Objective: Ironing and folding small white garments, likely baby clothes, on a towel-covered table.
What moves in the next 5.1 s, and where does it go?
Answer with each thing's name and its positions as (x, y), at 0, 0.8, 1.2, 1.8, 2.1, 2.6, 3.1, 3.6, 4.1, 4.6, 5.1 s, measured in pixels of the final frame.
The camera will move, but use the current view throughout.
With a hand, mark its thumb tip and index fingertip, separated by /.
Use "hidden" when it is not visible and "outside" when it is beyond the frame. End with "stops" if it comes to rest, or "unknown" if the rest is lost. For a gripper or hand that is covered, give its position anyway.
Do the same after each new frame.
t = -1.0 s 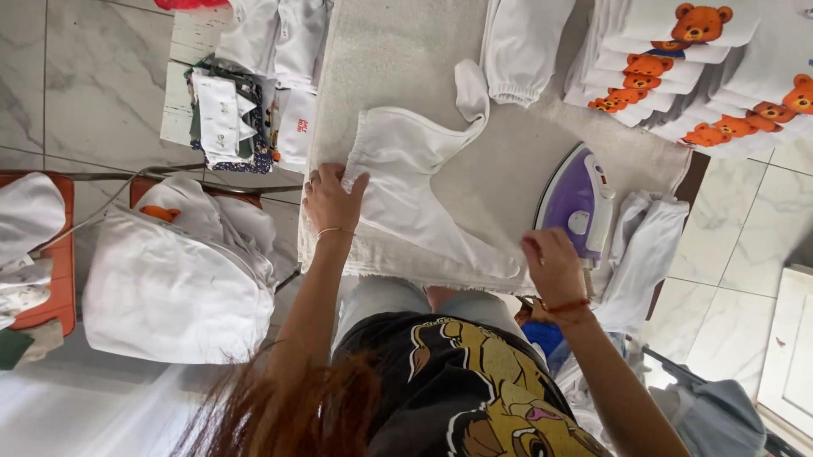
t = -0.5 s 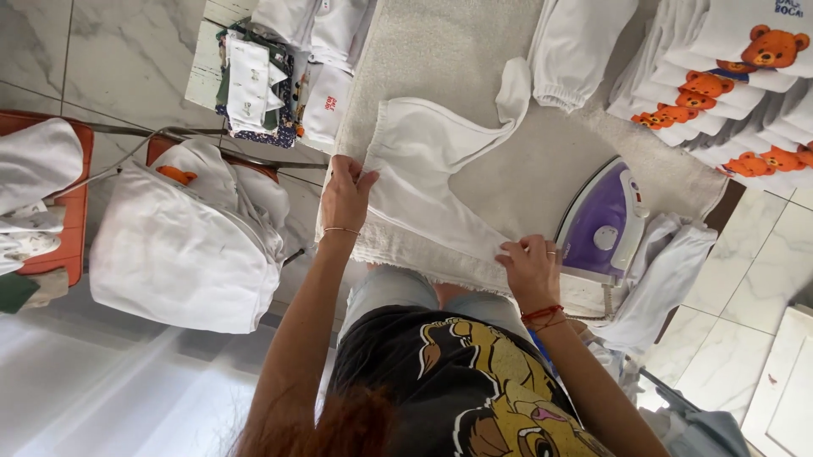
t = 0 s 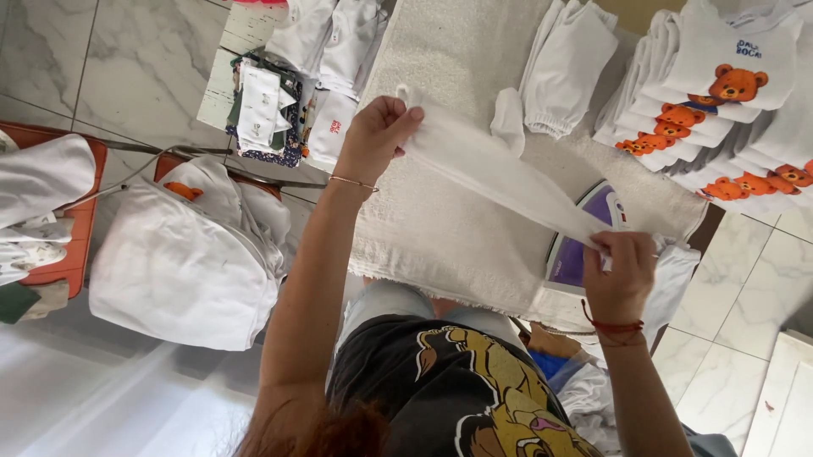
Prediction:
white footed baby pants: (473, 155) (431, 186) (424, 194) (429, 194) (422, 192) (424, 191) (413, 182) (401, 177) (399, 169) (404, 166) (414, 185)
purple and white iron: (584, 239) (584, 239) (584, 239) (584, 239) (584, 239) (524, 278) (446, 237) (427, 226) (409, 206) (408, 204) (555, 255)
left hand: (423, 108)/(408, 118) (374, 184)/(362, 172) (366, 195)/(353, 189) (401, 221)/(391, 220) (300, 219)/(296, 197) (390, 180)/(369, 181) (365, 178)/(354, 179) (361, 181)/(353, 184) (356, 181)/(353, 177) (361, 174)/(357, 174) (385, 151)/(367, 154)
right hand: (596, 235)/(592, 240) (493, 267)/(503, 267) (472, 269)/(482, 259) (475, 274)/(481, 269) (583, 236)/(619, 229) (511, 284)/(514, 259) (425, 252)/(431, 216) (409, 237)/(420, 204) (394, 219)/(400, 188) (392, 216)/(395, 183) (543, 255)/(564, 226)

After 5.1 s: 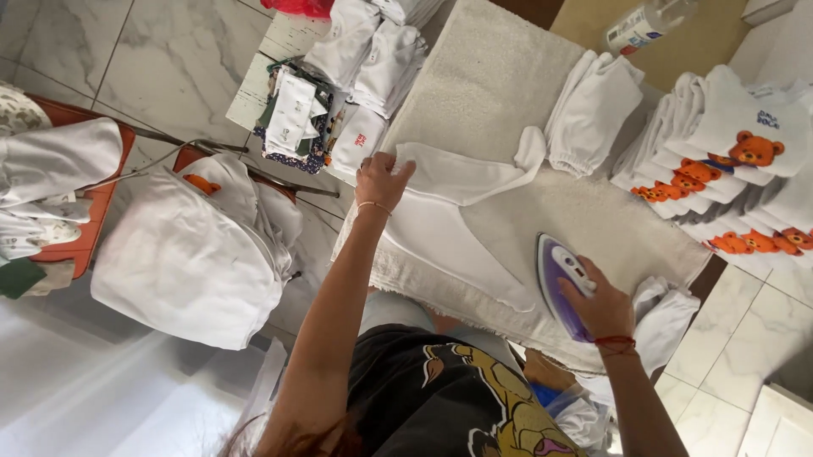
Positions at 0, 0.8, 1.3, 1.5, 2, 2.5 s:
white footed baby pants: (438, 202) (479, 293) (436, 264) (448, 234) (460, 223) (458, 221)
purple and white iron: (568, 284) (600, 288) (600, 288) (600, 288) (600, 288) (593, 281)
left hand: (413, 166)/(394, 167) (450, 306)/(415, 316) (428, 192)/(409, 188) (452, 167)/(439, 170) (470, 173)/(472, 152) (464, 171)/(447, 164)
right hand: (556, 282)/(578, 257) (516, 279)/(515, 261) (542, 307)/(541, 309) (530, 303)/(533, 301) (513, 288)/(522, 276) (584, 273)/(608, 255)

